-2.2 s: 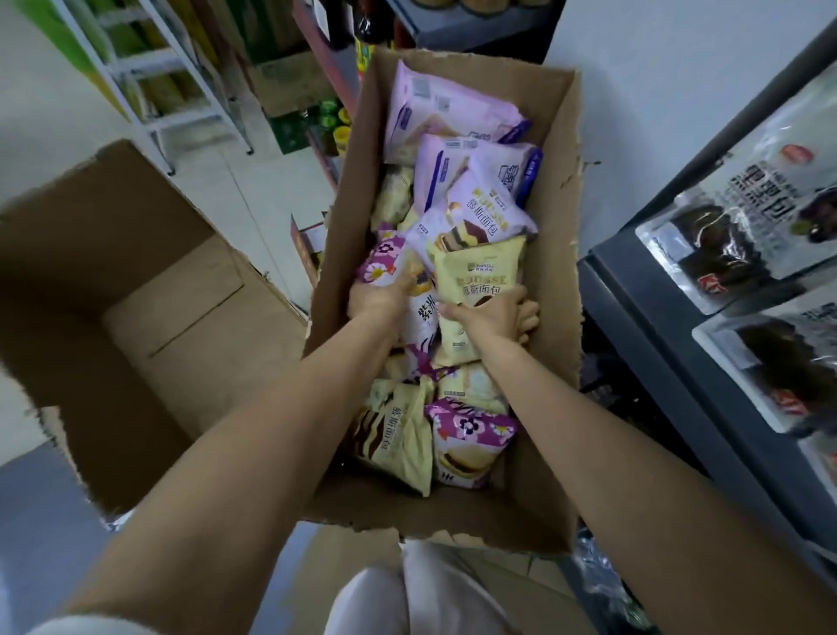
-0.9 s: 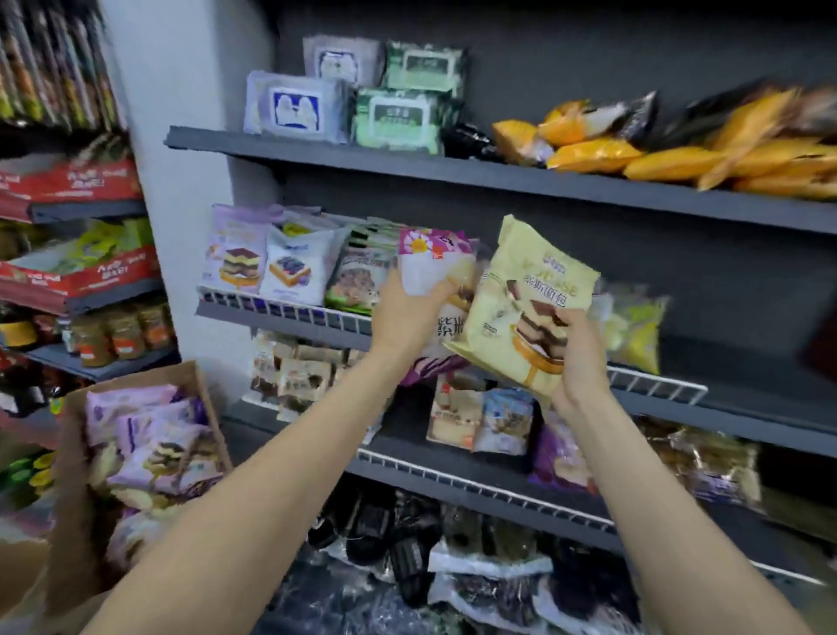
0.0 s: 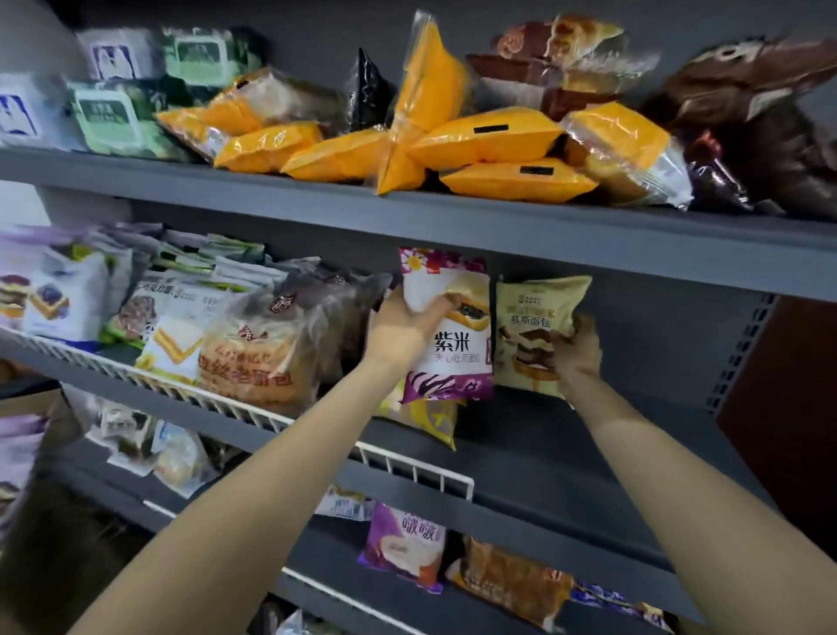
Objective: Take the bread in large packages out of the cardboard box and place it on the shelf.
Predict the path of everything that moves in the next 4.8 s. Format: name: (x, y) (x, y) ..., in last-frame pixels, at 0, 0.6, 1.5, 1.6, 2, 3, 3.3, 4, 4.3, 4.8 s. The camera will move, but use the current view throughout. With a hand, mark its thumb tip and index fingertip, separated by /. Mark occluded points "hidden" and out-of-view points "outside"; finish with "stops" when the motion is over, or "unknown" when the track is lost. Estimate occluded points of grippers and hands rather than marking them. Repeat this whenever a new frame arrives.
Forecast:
white and magenta purple-rice bread pack: (447, 327) (460, 327) (616, 363) (614, 364) (613, 359) hidden hidden hidden hidden hidden
lavender mousse bread pack: outside outside outside outside outside outside outside outside (10, 493) outside
pale yellow-green bread pack: outside outside outside outside outside outside outside outside (1, 564) outside
left hand: (454, 292)/(429, 297) (467, 288)/(438, 301) (550, 356)/(554, 295) (549, 354)/(555, 297) (541, 349)/(554, 305) outside outside outside outside outside
right hand: (554, 338)/(560, 321) (510, 302)/(514, 290) (605, 352)/(632, 357) (598, 353)/(649, 339) (610, 355)/(608, 319) (0, 416)/(2, 422) outside outside/(35, 517) outside/(54, 526) outside/(9, 475)

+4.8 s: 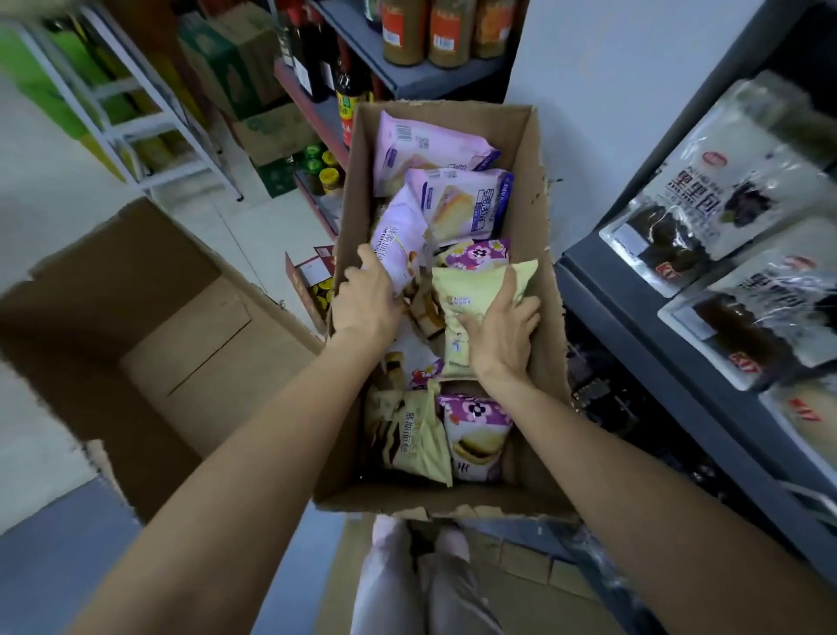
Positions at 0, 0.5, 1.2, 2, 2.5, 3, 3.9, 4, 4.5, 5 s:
lavender mousse bread pack: (403, 249) (474, 131) hidden hidden hidden hidden hidden hidden hidden hidden
pale yellow-green bread pack: (479, 314) (605, 253) hidden hidden hidden hidden hidden hidden hidden hidden
left hand: (394, 292)/(358, 252) (496, 292)/(393, 217) unknown
right hand: (462, 313)/(512, 267) (651, 199)/(794, 125) unknown

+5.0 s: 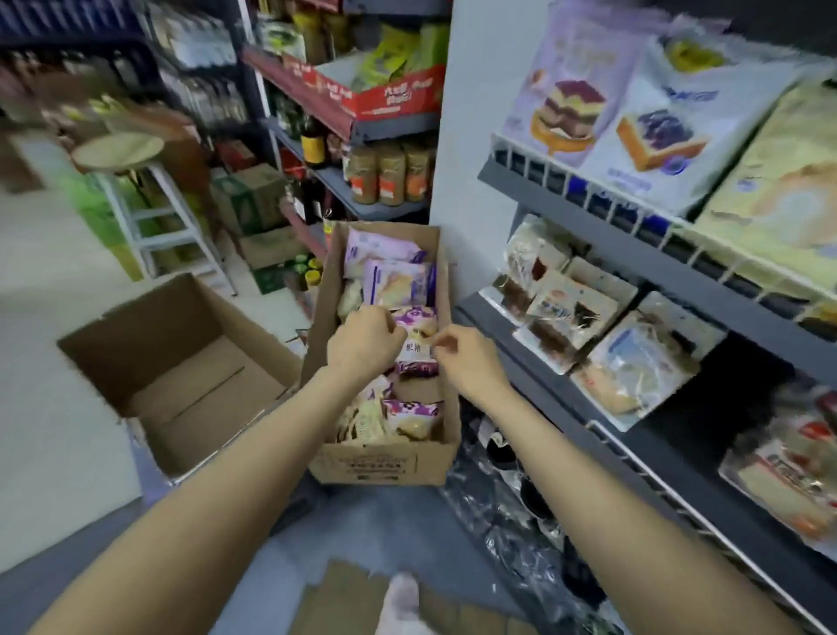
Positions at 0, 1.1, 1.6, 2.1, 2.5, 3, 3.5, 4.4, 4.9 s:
white and magenta purple-rice bread pack: (416, 340) (400, 331) (421, 278) outside hidden hidden hidden hidden hidden
white and magenta purple-rice bread pack: (374, 389) (367, 359) (363, 288) outside hidden hidden hidden hidden hidden
left hand: (399, 326)/(391, 340) (382, 337)/(339, 341) (379, 281)/(360, 277) outside/(770, 293) unknown
right hand: (438, 346)/(428, 345) (385, 349)/(415, 342) (421, 284)/(420, 292) outside unknown

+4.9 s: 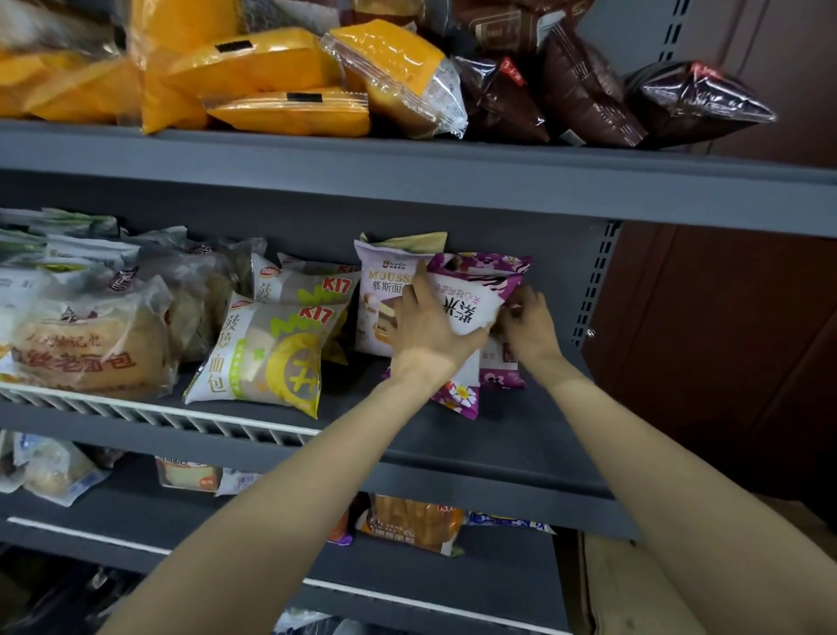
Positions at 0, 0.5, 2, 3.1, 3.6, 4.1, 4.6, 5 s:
white and magenta purple-rice bread pack: (500, 334) (498, 283) stops
white and magenta purple-rice bread pack: (458, 338) (471, 333) (474, 349) hidden hidden hidden hidden hidden
left hand: (489, 323)/(419, 260) (471, 348)/(530, 331) (430, 337)/(442, 314) outside outside outside outside outside
right hand: (493, 305)/(502, 293) (538, 258)/(491, 291) (480, 355)/(482, 303) outside outside outside outside outside

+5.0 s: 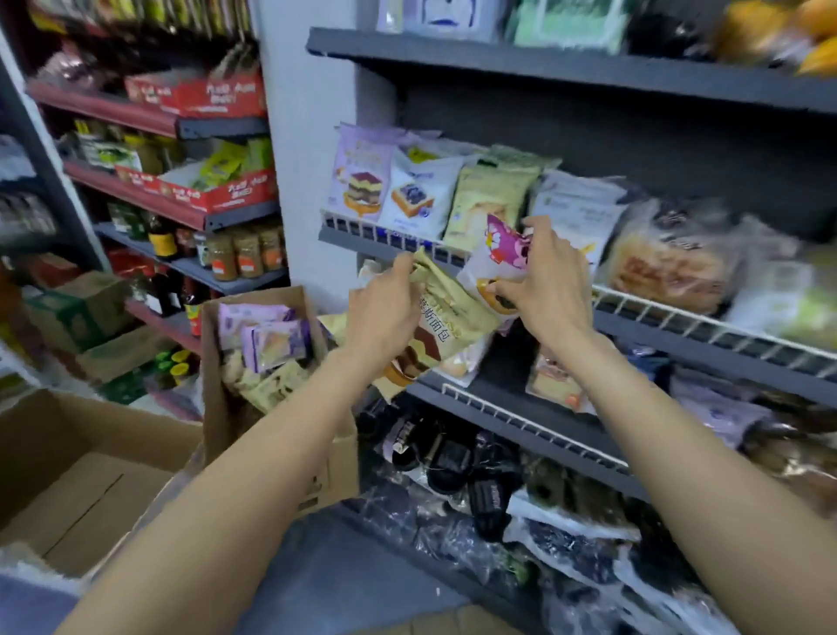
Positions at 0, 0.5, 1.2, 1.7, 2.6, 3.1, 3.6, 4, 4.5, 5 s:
white and magenta purple-rice bread pack: (500, 266) outside outside outside stops
yellow mousse bread pack: (421, 325) outside outside outside outside outside outside outside stops
K17 pineapple bread pack: (791, 312) (791, 312) (791, 312) (791, 312) (791, 312) outside outside outside stops
left hand: (419, 275)/(411, 273) outside outside outside outside outside (830, 358)/outside (725, 297)/(721, 282) (354, 364)/(352, 382) (246, 384)/(237, 391)
right hand: (486, 281)/(522, 226) outside outside outside outside outside outside (791, 293)/(761, 287) (389, 355)/(378, 362) (277, 390)/(287, 373)

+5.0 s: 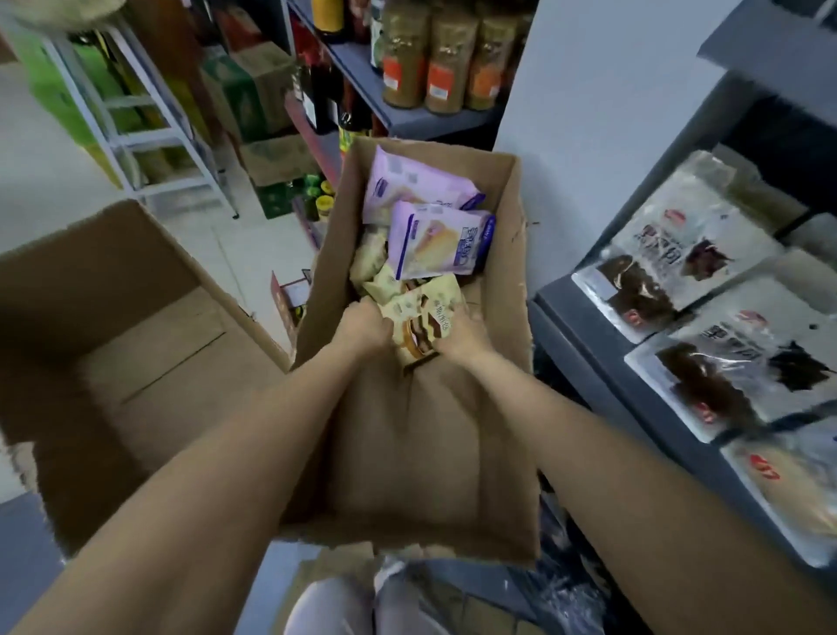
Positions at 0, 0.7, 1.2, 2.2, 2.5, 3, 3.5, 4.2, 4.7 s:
yellow mousse bread pack: (425, 317) (438, 316) (467, 292) hidden hidden hidden hidden hidden hidden
yellow mousse bread pack: (386, 284) (394, 279) (379, 263) hidden hidden hidden hidden hidden hidden
left hand: (386, 316)/(371, 314) (379, 279)/(376, 279) (327, 220)/(326, 226) unknown
right hand: (427, 339)/(451, 308) (423, 299)/(428, 315) (454, 283)/(453, 276) unknown

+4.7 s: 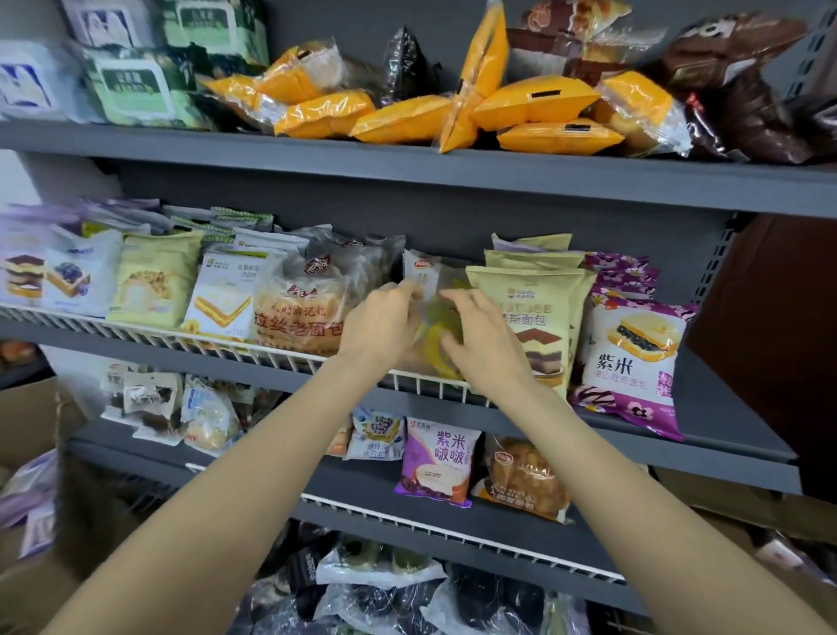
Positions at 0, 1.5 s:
left hand: (411, 303)/(417, 288) outside
right hand: (448, 328)/(441, 288) outside/(49, 486)

